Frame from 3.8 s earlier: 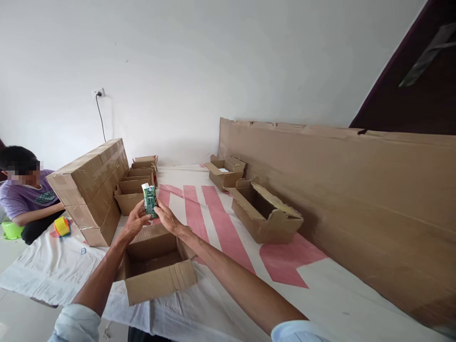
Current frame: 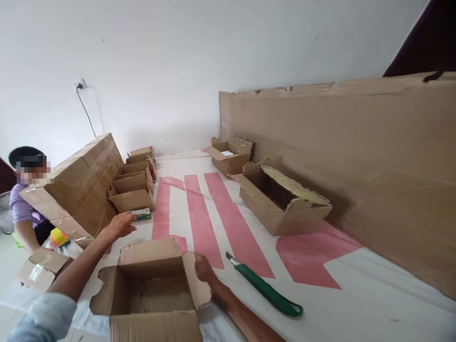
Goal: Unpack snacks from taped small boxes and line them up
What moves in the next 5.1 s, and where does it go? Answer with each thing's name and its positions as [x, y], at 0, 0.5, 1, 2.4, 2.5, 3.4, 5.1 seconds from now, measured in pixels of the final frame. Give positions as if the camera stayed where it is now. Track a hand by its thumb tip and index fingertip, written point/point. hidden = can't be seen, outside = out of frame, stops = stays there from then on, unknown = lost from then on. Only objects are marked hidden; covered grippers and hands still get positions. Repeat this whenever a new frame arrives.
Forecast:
empty open cardboard box: hidden [149, 274] hidden [130, 212] [131, 212] [131, 208] hidden
left hand: [134, 228]/[136, 222] [140, 216]/[139, 210] [140, 210]/[139, 209] [128, 227]/[129, 225] [127, 225]/[127, 224] [127, 219]/[128, 217] unknown

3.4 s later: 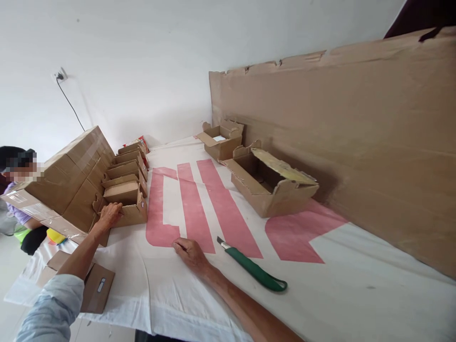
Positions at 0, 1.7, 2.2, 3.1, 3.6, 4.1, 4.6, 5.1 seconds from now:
small taped cardboard box: [84, 283] [84, 283] [84, 283] [84, 283] [86, 283] [135, 280] [145, 277] [144, 278]
green utility knife: [252, 267] [252, 267] [252, 267] [252, 267] [246, 262] [237, 270] [229, 286] [236, 271]
right hand: [174, 244]/[178, 253] [175, 244]/[180, 252] [174, 246]/[181, 254] [194, 252]/[193, 250] [241, 268]/[244, 261] [222, 266]/[224, 258] [176, 283]/[171, 266] [227, 270]/[230, 259]

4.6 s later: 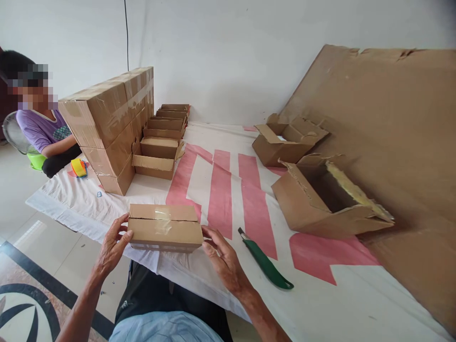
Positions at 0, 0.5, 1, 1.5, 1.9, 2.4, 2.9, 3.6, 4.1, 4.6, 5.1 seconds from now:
green utility knife: [264, 261] [254, 252] [250, 233] [170, 220] [160, 220] [160, 216] [157, 215] [221, 218] [250, 246] [287, 269] [287, 269]
left hand: [130, 229]/[131, 215] [130, 222]/[132, 215] [131, 223]/[133, 215] [131, 221]/[134, 216] [131, 223]/[134, 217] [132, 224]/[135, 218] [133, 224]/[134, 216] [132, 223]/[132, 216] [131, 221]/[134, 211] [131, 237]/[135, 212] [137, 242]/[135, 196]
right hand: [203, 242]/[195, 227] [242, 248]/[244, 241] [250, 229]/[245, 236] [179, 219]/[173, 221] [169, 217]/[162, 220] [166, 216]/[163, 219] [170, 210]/[175, 219] [219, 210]/[219, 218] [249, 250]/[245, 242] [203, 236]/[198, 220] [187, 246]/[185, 195]

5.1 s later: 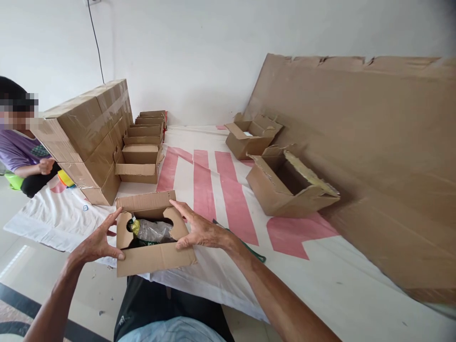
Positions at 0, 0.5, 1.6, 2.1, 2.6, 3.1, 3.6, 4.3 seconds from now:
small taped cardboard box: [152, 234] [152, 235] [150, 231] [150, 234] [156, 236] [163, 233] stops
left hand: [126, 254]/[121, 207] [127, 256]/[124, 206] [111, 227]/[110, 208] [124, 246]/[112, 222] [140, 249]/[121, 220] [146, 245]/[128, 218] [143, 249]/[127, 220] [146, 252]/[135, 252]
right hand: [174, 250]/[169, 200] [173, 249]/[167, 201] [184, 220]/[178, 203] [195, 224]/[183, 212] [192, 225]/[183, 217] [196, 220]/[190, 212] [171, 236]/[169, 226] [170, 236]/[166, 228]

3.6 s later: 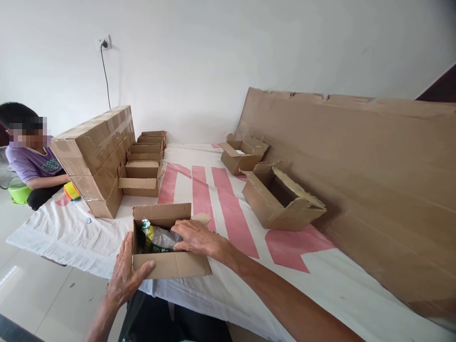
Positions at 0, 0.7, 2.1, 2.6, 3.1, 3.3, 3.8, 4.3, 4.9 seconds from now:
green snack bag: [160, 238] [158, 240] [160, 230] [158, 217] [165, 208] [169, 201] [168, 174] stops
left hand: [147, 260]/[131, 231] [150, 263]/[139, 264] [145, 249]/[136, 236] [142, 215]/[140, 212] [152, 183]/[146, 184] [148, 181]/[148, 171] [156, 192]/[156, 184] stops
right hand: [174, 247]/[172, 238] [173, 247]/[169, 240] [181, 208]/[176, 215] [181, 199]/[177, 202] [171, 209]/[163, 198] [175, 200]/[169, 192] [168, 185]/[161, 176] [166, 186]/[163, 182] [171, 186]/[165, 181]

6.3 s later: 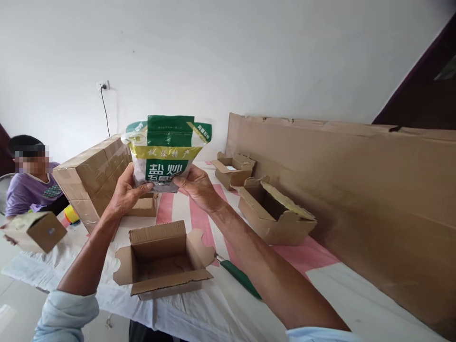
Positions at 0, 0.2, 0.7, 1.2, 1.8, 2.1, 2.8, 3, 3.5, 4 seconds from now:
empty open cardboard box: [144, 206] [144, 206] [144, 206] [144, 206] [156, 181] [153, 178] stops
green snack bag: [166, 154] [161, 171] [157, 189] [197, 210] [193, 215] [192, 215] [188, 215] [188, 215] [186, 213] [154, 194]
empty open cardboard box: [142, 175] [142, 175] [142, 175] [142, 175] [149, 169] [150, 165] [151, 161] stops
left hand: [155, 186]/[149, 169] [157, 196]/[153, 181] [149, 206]/[150, 197] [147, 215]/[147, 215] [149, 205]/[149, 207] [151, 199]/[149, 198] unknown
right hand: [172, 180]/[169, 168] [170, 188]/[167, 181] [166, 198]/[165, 194] [201, 217]/[199, 216] [198, 220]/[195, 220] [197, 221]/[194, 220] [194, 222]/[190, 222] [193, 222]/[190, 222] [192, 222]/[187, 219] [186, 231]/[180, 226]

